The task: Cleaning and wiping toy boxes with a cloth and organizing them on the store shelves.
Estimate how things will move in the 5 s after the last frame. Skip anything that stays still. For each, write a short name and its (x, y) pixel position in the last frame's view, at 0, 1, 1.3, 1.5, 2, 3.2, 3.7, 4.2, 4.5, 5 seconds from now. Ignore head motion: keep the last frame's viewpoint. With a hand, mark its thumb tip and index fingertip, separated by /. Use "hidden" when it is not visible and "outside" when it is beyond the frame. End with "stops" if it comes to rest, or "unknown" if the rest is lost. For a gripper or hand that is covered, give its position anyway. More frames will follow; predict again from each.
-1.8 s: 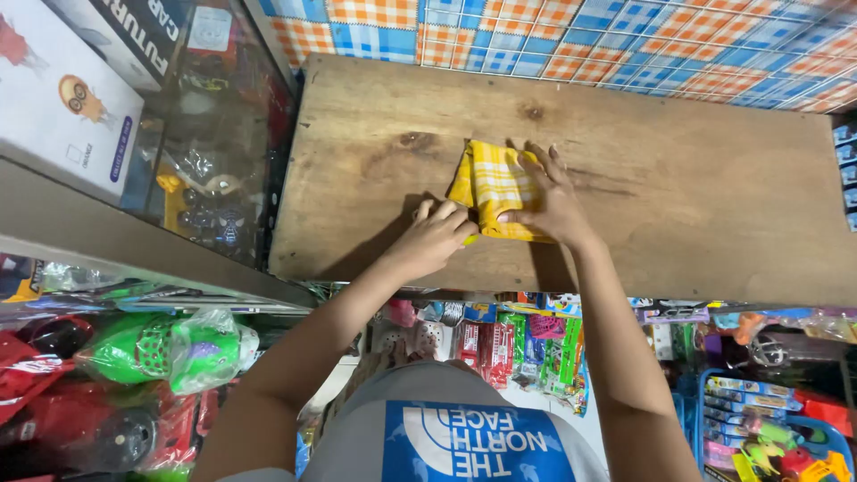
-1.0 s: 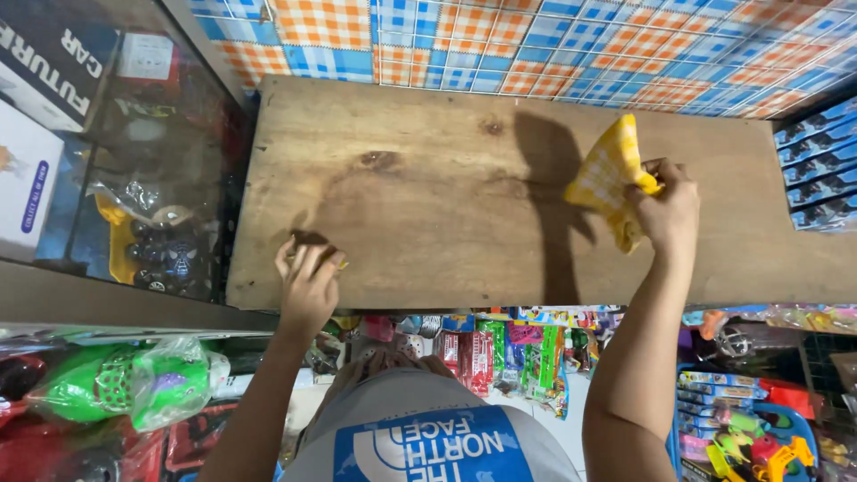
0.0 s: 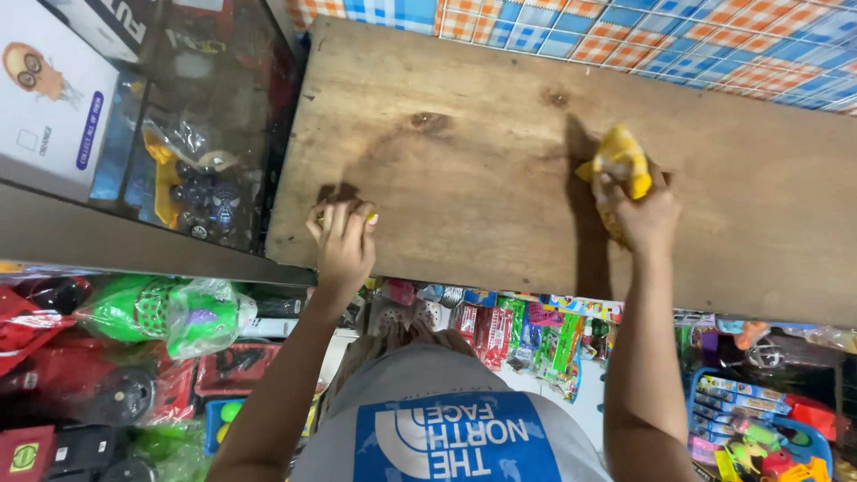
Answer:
yellow checkered cloth: (619, 177) (385, 233) (495, 215) (349, 235) (277, 277) (800, 285) (735, 197) (707, 193) (646, 133) (745, 151)
small curved yellow cutter: (367, 218) (297, 229) (244, 248) (231, 303) (192, 324) (534, 225) (511, 219) (514, 215) (504, 209) (475, 192)
left hand: (370, 220)/(369, 208) (303, 230)/(307, 215) (246, 253)/(251, 234) (238, 296)/(242, 283) (202, 328)/(210, 316) (540, 232)/(552, 210) (518, 227)/(520, 200) (527, 226)/(529, 201) (520, 223)/(508, 189) (504, 216)/(472, 168)
right hand: (606, 180)/(637, 154) (388, 262)/(387, 219) (473, 231)/(498, 209) (352, 266)/(351, 221) (296, 305)/(267, 263) (760, 284)/(786, 258) (767, 212)/(739, 211) (694, 223)/(716, 191) (684, 153)/(670, 144) (701, 163)/(770, 119)

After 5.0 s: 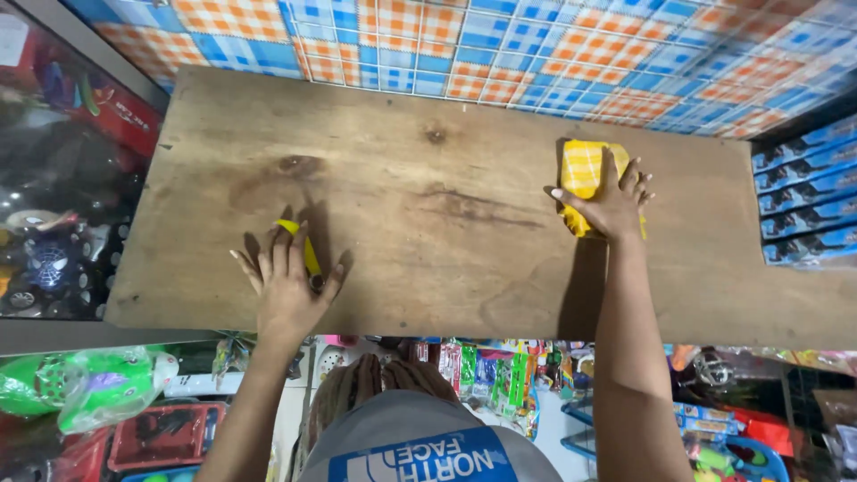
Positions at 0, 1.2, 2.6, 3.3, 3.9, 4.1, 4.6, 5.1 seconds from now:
yellow checkered cloth: (593, 181) (448, 142) (247, 205) (104, 311) (210, 293) (164, 370) (404, 281) (343, 162)
small curved yellow cutter: (305, 249) (278, 238) (72, 449) outside outside outside (55, 480) (89, 308)
left hand: (342, 270)/(300, 224) (319, 260)/(263, 216) (96, 451)/(69, 431) outside outside outside (78, 481)/(51, 455) (120, 316)/(84, 282)
right hand: (555, 195)/(612, 149) (439, 147)/(448, 123) (241, 207)/(246, 172) (100, 326)/(71, 298) (199, 300)/(213, 282) (181, 392)/(147, 375) (388, 287)/(401, 258) (331, 163)/(337, 134)

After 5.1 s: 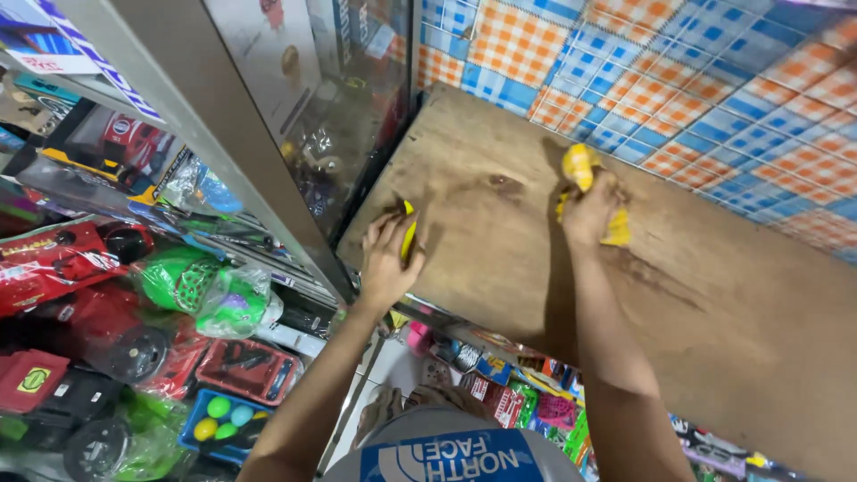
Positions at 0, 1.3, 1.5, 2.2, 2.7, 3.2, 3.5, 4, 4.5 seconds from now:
yellow checkered cloth: (589, 191) (459, 132) (406, 204) (353, 341) (475, 265) (551, 347) (791, 456) (650, 409) outside
small curved yellow cutter: (408, 232) (392, 273) (353, 302) (277, 359) (306, 379) (372, 373) (428, 374) (513, 394) (618, 437)
left hand: (422, 246)/(417, 212) (395, 279)/(397, 260) (358, 311)/(358, 294) (284, 377)/(286, 360) (300, 388)/(309, 371) (364, 373)/(380, 359) (419, 371)/(435, 358) (507, 400)/(521, 388) (615, 447)/(637, 425)
right hand: (577, 189)/(597, 168) (441, 125)/(453, 100) (395, 213)/(396, 182) (368, 337)/(351, 300) (463, 283)/(468, 255) (537, 371)/(533, 336) (790, 456)/(802, 455) (624, 437)/(631, 404) outside

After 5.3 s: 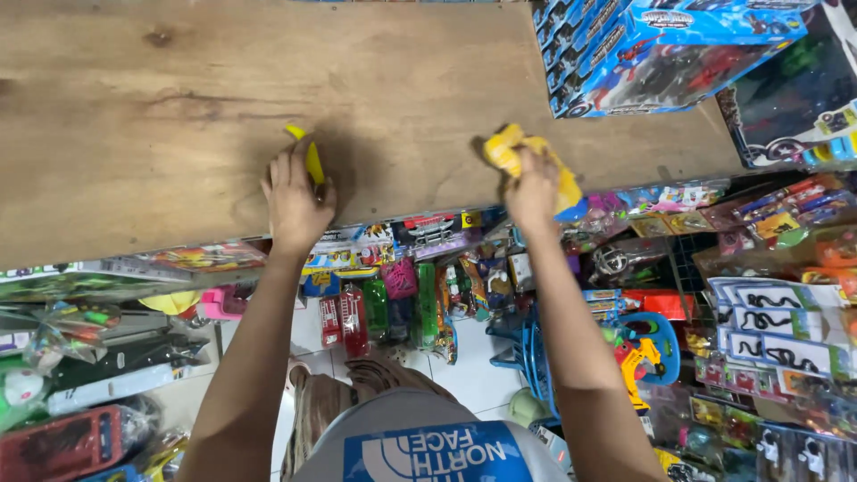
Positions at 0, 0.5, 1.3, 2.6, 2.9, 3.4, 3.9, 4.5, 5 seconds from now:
yellow checkered cloth: (528, 163) (550, 134) (409, 86) (339, 18) (267, 56) (284, 134) (347, 141) (295, 179) (212, 241)
small curved yellow cutter: (311, 157) (314, 130) (308, 125) (297, 134) (292, 128) (185, 239) (63, 295) (52, 298) outside
left hand: (331, 184)/(308, 135) (328, 179)/(317, 135) (322, 167)/(314, 141) (323, 168)/(311, 147) (321, 173)/(311, 157) (187, 291)/(177, 253) (72, 326)/(52, 307) (55, 335)/(38, 310) (8, 364)/outside
right hand: (515, 177)/(520, 147) (531, 147)/(540, 117) (410, 117)/(399, 86) (343, 38)/(338, 9) (287, 63)/(285, 59) (300, 139)/(300, 135) (362, 148)/(362, 139) (322, 179)/(327, 161) (263, 238)/(258, 224)

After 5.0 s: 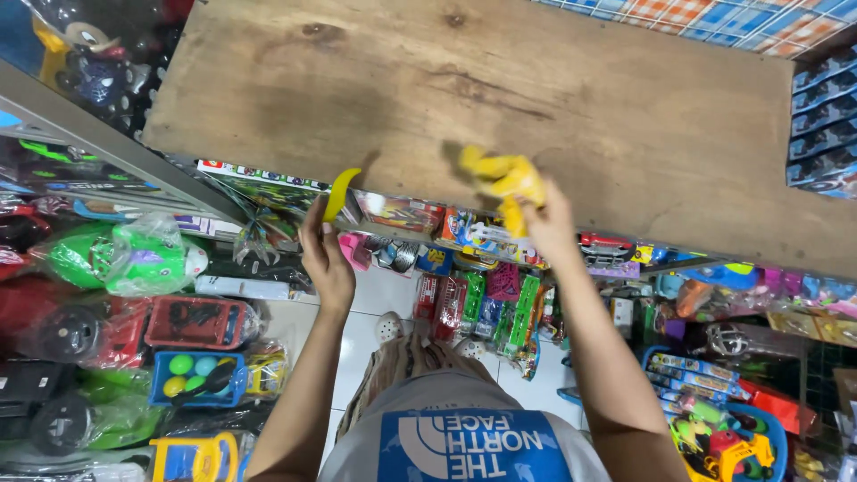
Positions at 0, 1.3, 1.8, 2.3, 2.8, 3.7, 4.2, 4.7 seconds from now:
yellow checkered cloth: (506, 183) (788, 232) outside (801, 181) (519, 247) (404, 377) (404, 377) hidden
small curved yellow cutter: (339, 193) (651, 195) (778, 204) (754, 216) (728, 230) hidden hidden hidden
left hand: (327, 225)/(320, 200) (587, 231)/(631, 198) (731, 243)/(757, 216) (647, 266)/(660, 240) (458, 410)/(448, 392) outside outside outside
right hand: (520, 195)/(520, 182) (752, 246)/(780, 220) outside (777, 195)/(787, 163) (525, 235)/(515, 208) (366, 437)/(356, 428) outside outside

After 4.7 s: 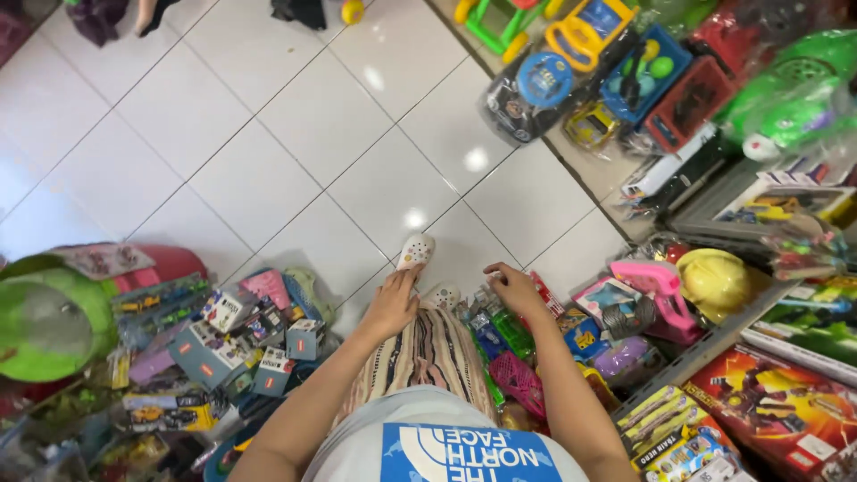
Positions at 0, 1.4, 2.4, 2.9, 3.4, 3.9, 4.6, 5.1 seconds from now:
left hand: (417, 299)/(418, 265) (414, 294)/(404, 263) (369, 376)/(342, 377) (442, 371)/(424, 393) (425, 387)/(413, 409) (409, 371)/(397, 392) (397, 382)/(390, 405) (403, 388)/(396, 412)
right hand: (490, 279)/(487, 271) (484, 255)/(480, 253) (338, 302)/(345, 304) (366, 303)/(376, 301) (345, 358)/(343, 352) (333, 349)/(320, 345) (323, 375)/(307, 374) (322, 396)/(308, 396)

